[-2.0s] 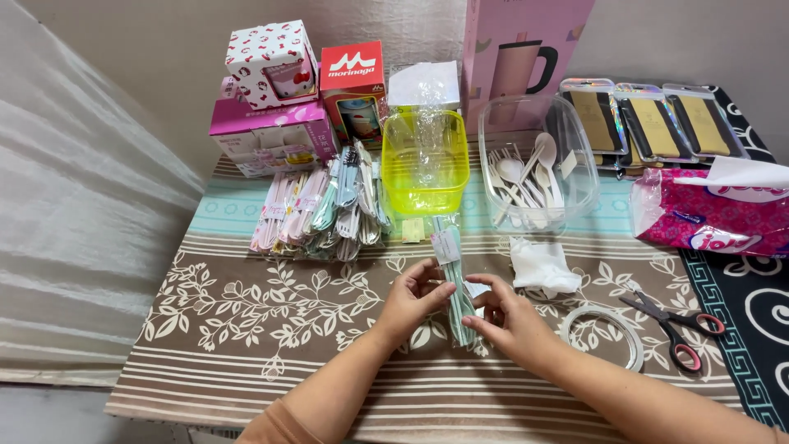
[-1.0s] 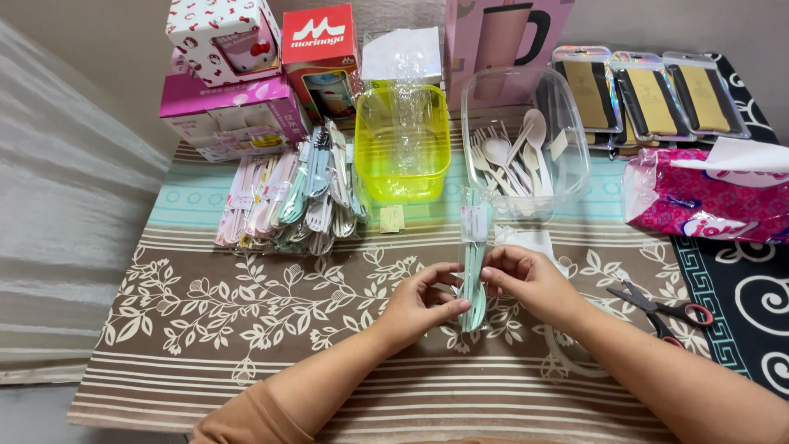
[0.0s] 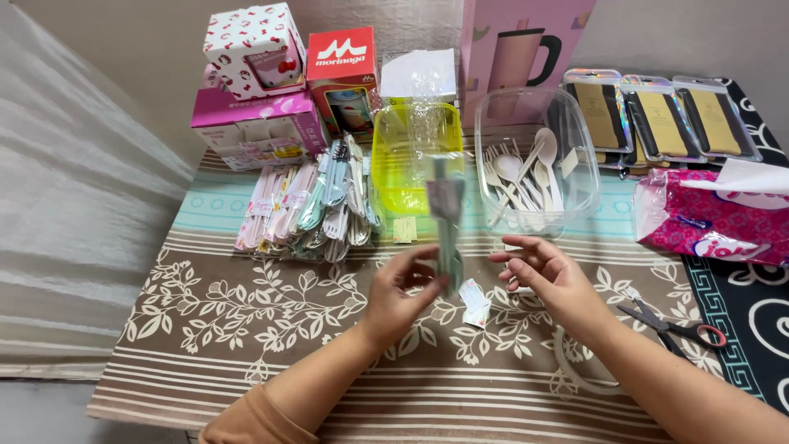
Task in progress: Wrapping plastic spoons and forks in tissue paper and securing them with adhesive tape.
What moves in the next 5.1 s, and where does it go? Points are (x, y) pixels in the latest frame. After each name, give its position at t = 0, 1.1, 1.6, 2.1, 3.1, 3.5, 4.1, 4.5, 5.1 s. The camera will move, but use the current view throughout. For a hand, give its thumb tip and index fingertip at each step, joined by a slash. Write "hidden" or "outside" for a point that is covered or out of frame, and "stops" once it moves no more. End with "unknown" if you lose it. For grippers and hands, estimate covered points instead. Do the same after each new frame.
wrapped green cutlery set: (446, 224) (327, 185) (346, 197) (346, 197) hidden hidden hidden hidden hidden
clear plastic container: (535, 160) (535, 160) (535, 160) (535, 160) (535, 160) (547, 166) (568, 191) stops
crumpled white tissue: (541, 263) (541, 263) (541, 263) (543, 248) (634, 297) stops
left hand: (452, 280)/(443, 247) (360, 222)/(354, 197) (437, 266)/(419, 227) (439, 272)/(419, 237) (508, 229)/(509, 186) (501, 220)/(482, 171) (513, 248)/(505, 195) stops
right hand: (512, 261)/(503, 237) (498, 284)/(488, 257) (493, 314)/(488, 290) (527, 300)/(527, 278) (556, 241)/(560, 212) (558, 265)/(563, 259) (535, 223)/(540, 207) (537, 222)/(538, 213) (551, 181)/(549, 179)

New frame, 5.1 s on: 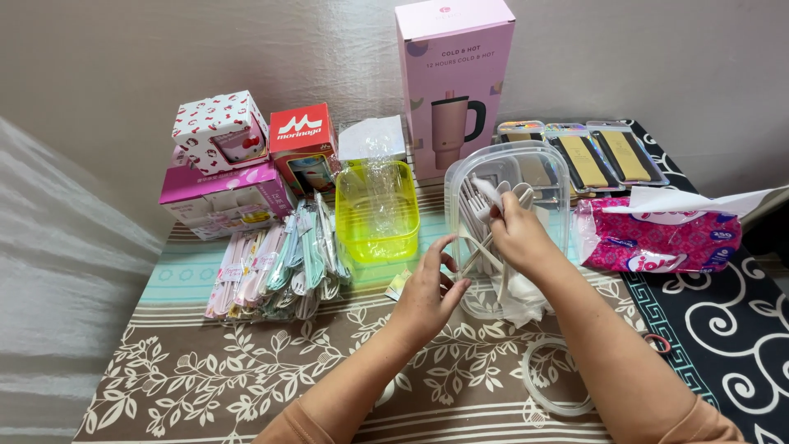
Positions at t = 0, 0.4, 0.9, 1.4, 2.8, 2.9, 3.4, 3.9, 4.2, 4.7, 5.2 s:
clear plastic container: (508, 226) (505, 223) (506, 225) (514, 229) (485, 209) (474, 204) stops
crumpled white tissue: (523, 302) (523, 302) (523, 302) (523, 302) (523, 302) (523, 302) (523, 302) (523, 302) (523, 302) (513, 274) (520, 277)
pale pink plastic spoon: hidden hidden hidden hidden hidden hidden (482, 247) (463, 311) (454, 305) stops
pale pink plastic fork: hidden hidden hidden hidden (524, 190) (540, 189) (491, 255) (460, 315) stops
pair of pale chopsticks: hidden hidden hidden hidden (501, 193) (514, 184) (476, 285) (479, 337) stops
small white paper labels: (443, 339) (443, 339) (443, 339) (443, 339) (443, 339) (443, 339) (443, 339) (443, 339) (436, 323) (426, 297) (426, 298)
left hand: (466, 282)/(452, 236) (466, 281)/(450, 236) (465, 280)/(448, 235) (468, 284)/(456, 238) (456, 267)/(434, 223) (451, 261)/(431, 219) (434, 247)/(435, 226) (433, 317)/(438, 295) (429, 322)/(434, 301) (429, 316)/(436, 299) (425, 315)/(422, 303)
right hand: (493, 220)/(492, 218) (495, 214)/(497, 213) (516, 194)/(519, 193) (479, 225)/(483, 215) (486, 208)/(495, 207) (496, 200)/(505, 199) (472, 282)/(477, 280) (474, 316)/(475, 281) (536, 274)/(530, 262) (533, 290)/(526, 281) (546, 280)/(532, 276)

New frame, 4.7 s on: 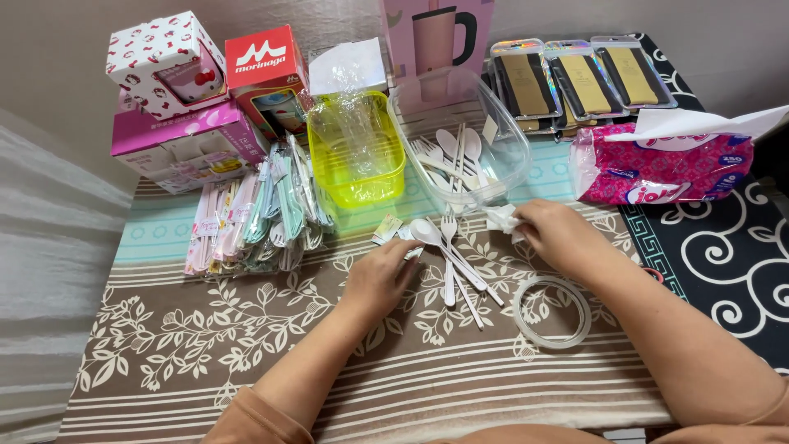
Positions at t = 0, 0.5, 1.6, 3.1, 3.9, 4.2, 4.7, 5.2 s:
crumpled white tissue: (502, 218) (509, 222) (499, 231) (496, 219) (476, 229) (459, 257) (442, 246) (448, 239)
pale pink plastic spoon: (444, 249) (444, 249) (444, 249) (437, 269) (449, 272) (458, 276) (440, 272) (440, 268)
clear plastic sleeve: hidden hidden (326, 110) (355, 283) stops
left hand: (415, 262)/(422, 244) (412, 261)/(408, 248) (337, 121)/(336, 111) (439, 281)/(441, 276) (450, 291)/(458, 272) (456, 295)/(467, 292) (443, 283)/(457, 293) (440, 282)/(458, 289)
right hand: (524, 230)/(517, 220) (538, 218)/(523, 215) (513, 246)/(513, 233) (519, 230)/(511, 224) (482, 229)/(469, 238) (461, 258)/(456, 256) (469, 271)/(447, 241) (475, 260)/(458, 239)

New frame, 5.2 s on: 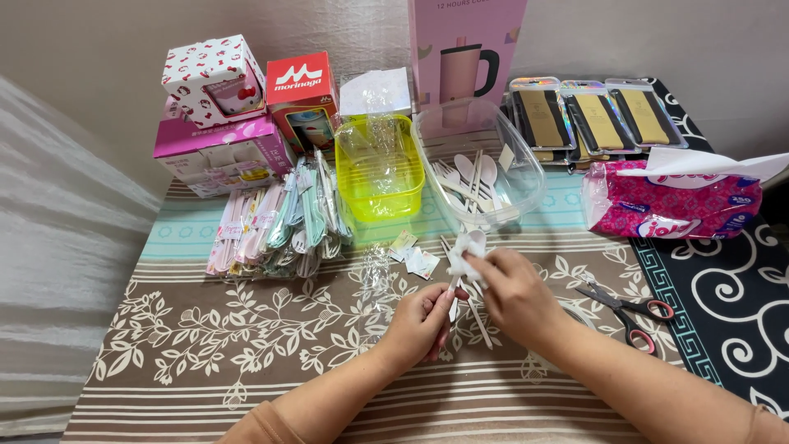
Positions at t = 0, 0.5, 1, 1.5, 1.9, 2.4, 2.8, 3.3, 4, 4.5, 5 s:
crumpled white tissue: (466, 254) (501, 271) (504, 238) (455, 288) (447, 300) (484, 267) (531, 239) stops
pale pink plastic spoon: (455, 282) (471, 296) (488, 269) (477, 262) (473, 265) (384, 258) (423, 272) (486, 250) (499, 244) (469, 277) (432, 316)
clear plastic sleeve: (375, 287) (375, 287) (375, 287) (375, 287) (375, 287) (375, 287) (375, 287) (361, 313) (387, 307) (408, 343) (412, 337)
left hand: (453, 297)/(469, 305) (467, 318)/(480, 316) (468, 319)/(478, 332) (472, 321)/(476, 339) (475, 317)/(472, 310) (365, 249)/(387, 253) (417, 261)/(423, 262) (385, 262)/(377, 264) (418, 273)/(417, 265) (441, 301)/(442, 289) (445, 293)/(444, 275)
right hand: (487, 279)/(472, 258) (497, 261)/(487, 255) (542, 226)/(506, 228) (480, 280)/(467, 280) (469, 294)/(461, 301) (495, 269)/(491, 257) (470, 295)/(464, 284) (520, 246)/(516, 239) (541, 241)/(528, 244) (500, 253)/(493, 241) (477, 264)/(471, 260)

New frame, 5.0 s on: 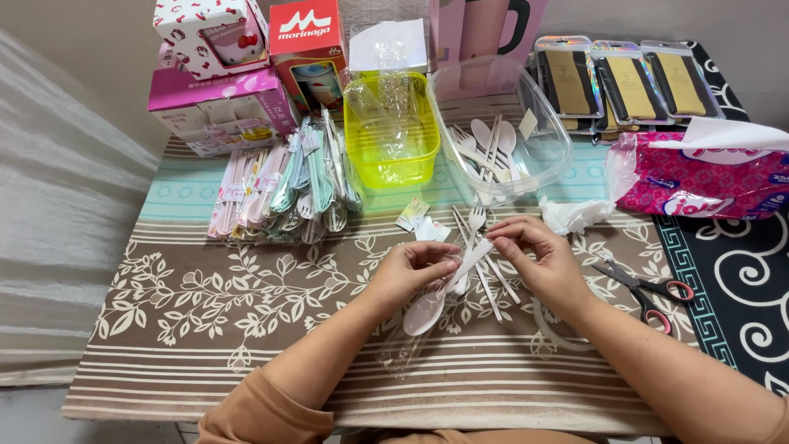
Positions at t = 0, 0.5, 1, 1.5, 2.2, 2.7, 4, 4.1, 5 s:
crumpled white tissue: (574, 215) (574, 215) (497, 220) (487, 251) (517, 216) (499, 223) (519, 256) (519, 258) (535, 221)
pale pink plastic spoon: (444, 291) (399, 283) (355, 275) stops
pale pink plastic fork: (471, 241) (471, 241) (471, 257) (467, 259) (483, 265) (486, 268) (505, 244) (502, 254) (449, 223)
clear plastic sleeve: (424, 313) (390, 290) (364, 272) stops
left hand: (459, 268)/(458, 250) (439, 270)/(448, 251) (454, 277)/(454, 262) (453, 261)/(454, 252) (458, 272)/(451, 273) (466, 277)/(467, 287) (485, 297)/(479, 287) (481, 289)/(479, 266) (416, 230)/(416, 222)
right hand: (495, 239)/(489, 234) (487, 264)/(482, 258) (515, 238)/(503, 226) (497, 256)/(492, 248) (525, 231)/(519, 226) (507, 238)/(489, 226) (485, 264)/(481, 274) (485, 268)/(490, 283) (549, 241)/(548, 238)

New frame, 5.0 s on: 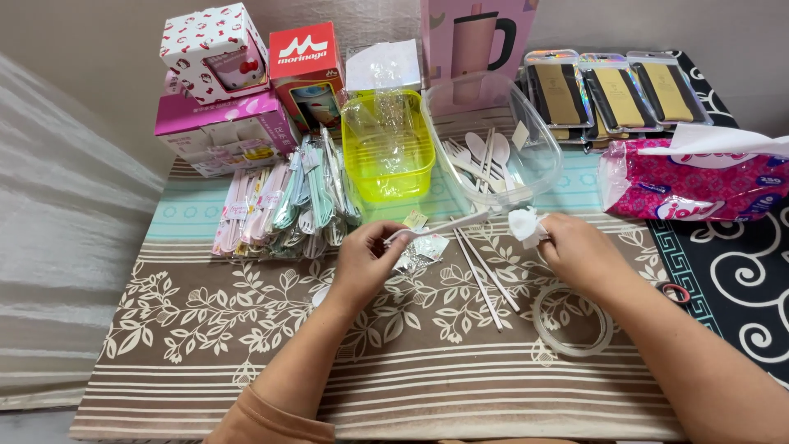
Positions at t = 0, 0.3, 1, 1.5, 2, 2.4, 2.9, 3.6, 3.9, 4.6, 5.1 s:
crumpled white tissue: (526, 226) (529, 251) (522, 242) stops
pale pink plastic spoon: (322, 296) (322, 296) (337, 290) (350, 287) (348, 289) (345, 286) (353, 286) (361, 286) (360, 286) (453, 257) (467, 241)
pale pink plastic fork: (438, 228) (460, 249) (514, 229) (506, 235) (494, 244) (505, 239) (497, 244) (463, 263) (460, 264) (463, 255) (475, 236)
clear plastic sleeve: (401, 264) (401, 264) (403, 261) (419, 262) (423, 263) (420, 262) (431, 264) (436, 269) (435, 270) (458, 256) (474, 238)
left hand: (413, 239)/(413, 231) (428, 252)/(428, 243) (420, 272)/(418, 242) (435, 275)/(435, 242) (443, 269)/(443, 240) (441, 265)/(438, 235) (449, 271)/(447, 242) (455, 273)/(457, 247) (454, 270)/(455, 245) (413, 249)/(417, 244) (417, 262)/(420, 247)
right hand: (544, 245)/(543, 243) (512, 264)/(508, 224) (550, 208)/(549, 200) (546, 210)/(545, 202) (531, 217)/(536, 213) (540, 214)/(547, 208) (532, 220)/(538, 214) (485, 260)/(485, 251) (473, 274)/(474, 253) (506, 243)/(501, 238) (547, 204)/(544, 195)

